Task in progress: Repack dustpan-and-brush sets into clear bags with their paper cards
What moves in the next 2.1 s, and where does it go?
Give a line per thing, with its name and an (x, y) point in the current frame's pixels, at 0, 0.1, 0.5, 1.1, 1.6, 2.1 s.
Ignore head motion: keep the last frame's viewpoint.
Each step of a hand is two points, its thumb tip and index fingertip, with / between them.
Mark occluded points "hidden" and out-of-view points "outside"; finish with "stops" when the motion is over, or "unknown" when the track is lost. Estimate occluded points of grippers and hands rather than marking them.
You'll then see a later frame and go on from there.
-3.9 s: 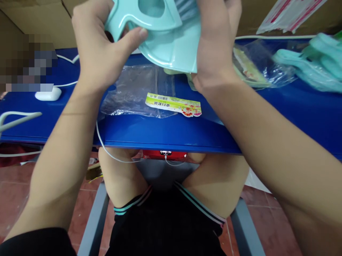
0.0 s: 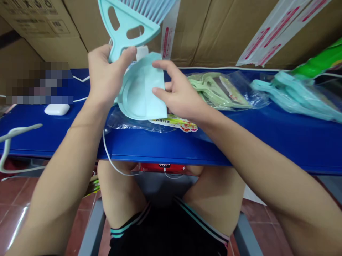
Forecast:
light blue hand brush: (134, 18) (131, 15) (132, 20) (133, 28) (133, 28) (134, 30)
light blue dustpan: (143, 89) (143, 87) (137, 102) (138, 109) stops
right hand: (152, 91)/(149, 67) (151, 88)/(149, 69) (149, 105)/(146, 84) (158, 114)/(156, 99) (170, 127)/(167, 108) (171, 126)/(172, 107)

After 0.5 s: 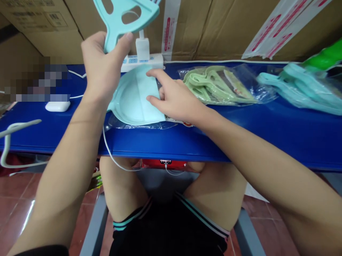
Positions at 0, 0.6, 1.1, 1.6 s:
light blue hand brush: (130, 7) (131, 16) (131, 16) (132, 19)
light blue dustpan: (137, 97) (138, 105) stops
right hand: (149, 100)/(146, 78) (158, 110)/(156, 94) (171, 122)/(168, 104) (172, 122)/(173, 102)

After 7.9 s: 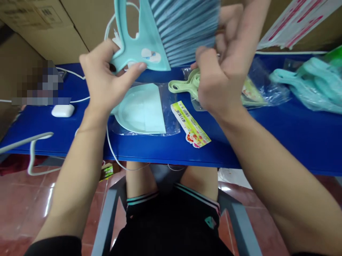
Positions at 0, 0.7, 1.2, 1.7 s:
left hand: (145, 65)/(115, 73) (144, 70)/(113, 75) (142, 70)/(116, 70) (138, 65)/(109, 61)

